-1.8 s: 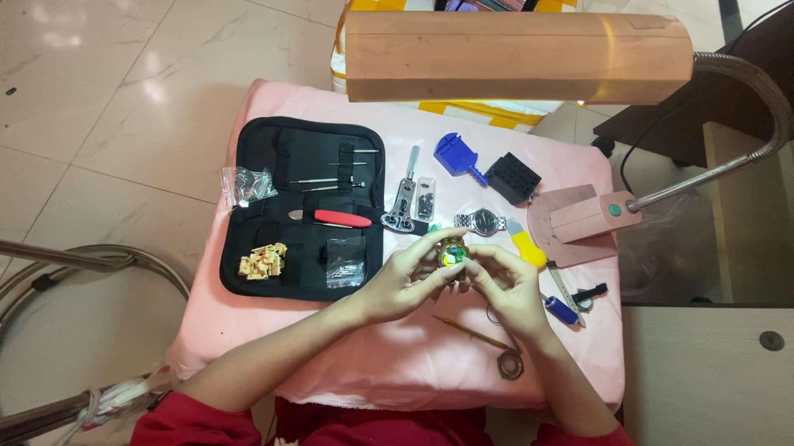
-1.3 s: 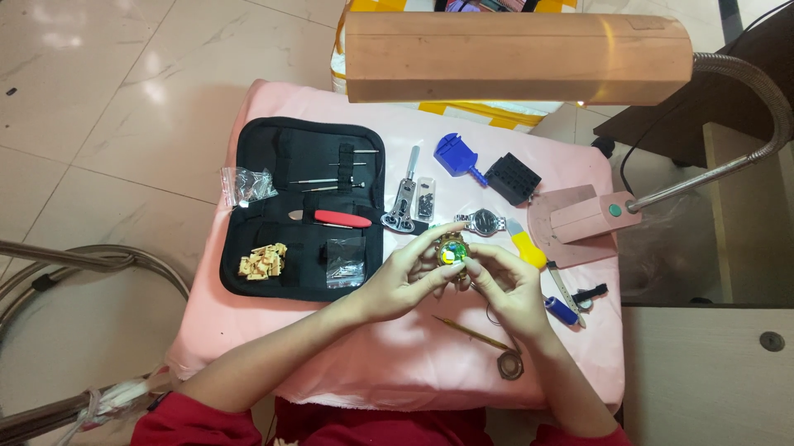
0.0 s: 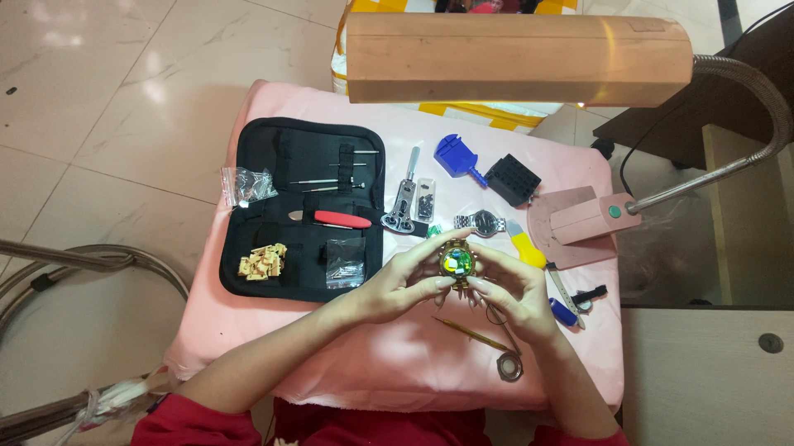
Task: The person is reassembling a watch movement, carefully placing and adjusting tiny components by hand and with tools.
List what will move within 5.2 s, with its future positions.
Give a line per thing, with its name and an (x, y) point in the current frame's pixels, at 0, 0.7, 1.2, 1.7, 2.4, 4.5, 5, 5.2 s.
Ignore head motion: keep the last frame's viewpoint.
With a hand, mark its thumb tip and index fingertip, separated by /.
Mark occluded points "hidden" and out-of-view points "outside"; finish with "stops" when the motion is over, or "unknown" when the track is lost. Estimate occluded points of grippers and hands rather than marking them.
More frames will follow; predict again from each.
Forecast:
gold watch case with metal band: (458, 263) (456, 260) (453, 258) (449, 258) (453, 255) (463, 253) (463, 255) (474, 259)
green and yellow watch movement: (458, 261) (456, 259) (453, 257) (449, 257) (453, 254) (464, 252) (463, 254) (475, 258)
left hand: (451, 277)/(469, 224) (453, 275)/(469, 220) (451, 269)/(464, 222) (440, 270)/(459, 213) (444, 268)/(467, 218) (455, 269)/(470, 223) (455, 268)/(472, 215) (467, 274)/(487, 216)
right hand: (480, 281)/(471, 244) (475, 277)/(470, 240) (470, 279)/(467, 241) (463, 279)/(462, 242) (470, 276)/(468, 235) (535, 275)/(549, 239) (473, 271)/(477, 221) (479, 275)/(481, 229)

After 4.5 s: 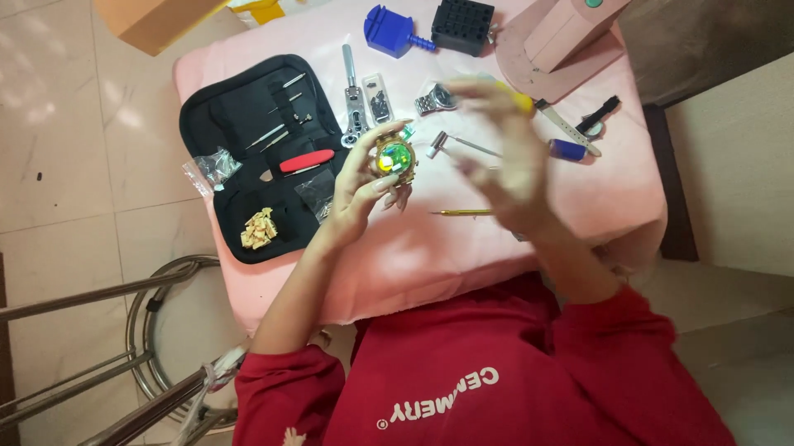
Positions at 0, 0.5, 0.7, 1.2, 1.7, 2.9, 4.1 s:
gold watch case with metal band: (396, 159) (400, 162) (409, 162) (416, 172) (419, 179) (413, 184) (411, 214)
green and yellow watch movement: (396, 157) (400, 160) (409, 161) (416, 171) (419, 178) (414, 183) (411, 213)
left hand: (388, 177)/(398, 124) (390, 177)/(398, 116) (398, 178)/(409, 111) (403, 186)/(420, 134) (408, 192)/(424, 141) (402, 194)/(420, 147) (399, 228)/(401, 191)
right hand: (464, 160)/(470, 114) (416, 177)/(408, 121) (422, 179)/(412, 128) (432, 190)/(426, 143) (433, 198)/(430, 151) (424, 202)/(425, 158) (420, 231)/(425, 193)

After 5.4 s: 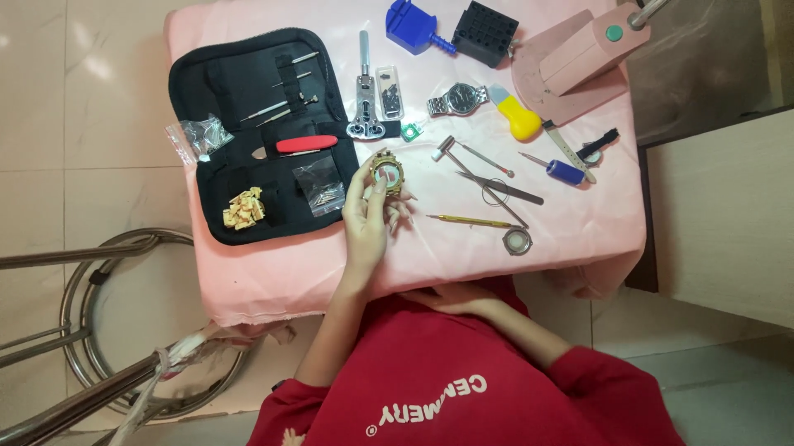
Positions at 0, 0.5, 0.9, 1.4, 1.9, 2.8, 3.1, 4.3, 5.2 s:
gold watch case with metal band: (388, 176) (391, 176) (397, 179) (403, 181) (403, 183) (400, 181) (400, 182) (398, 187) (401, 188)
green and yellow watch movement: hidden hidden hidden (502, 213) (409, 182) (455, 138) (440, 156) (401, 185) (403, 187)
left hand: (378, 182)/(375, 155) (377, 180)/(380, 153) (373, 179)/(387, 151) (381, 181)/(392, 153) (385, 181)/(399, 153) (378, 182)/(391, 155) (381, 181)/(392, 150) (378, 185)/(391, 154) (379, 189)/(393, 159)
right hand: (397, 287)/(397, 264) (483, 264)/(466, 266) (514, 282)/(511, 285) (485, 242)/(491, 203) (403, 193)/(409, 163) (475, 128)/(438, 120) (447, 159)/(434, 137) (401, 196)/(398, 169) (401, 197)/(400, 173)

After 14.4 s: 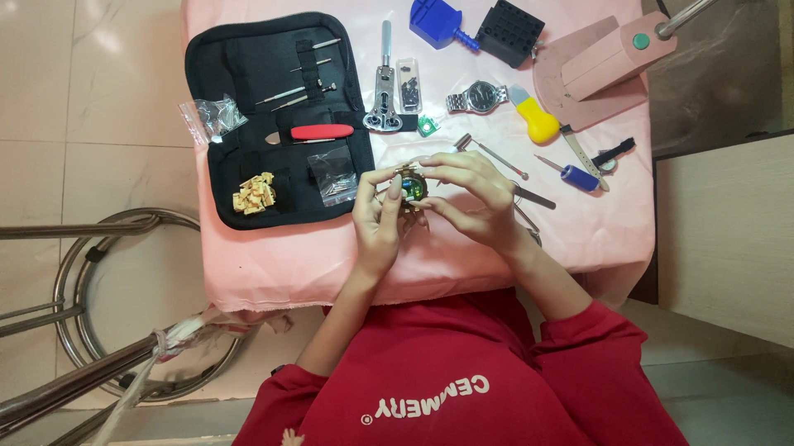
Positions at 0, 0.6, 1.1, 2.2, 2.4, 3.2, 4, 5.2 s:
left hand: (394, 186)/(399, 173) (389, 182)/(398, 165) (402, 198)/(400, 152) (401, 198)/(395, 154) (401, 197)/(396, 153) (401, 196)/(394, 152) (403, 194)/(398, 151) (400, 180)/(396, 142)

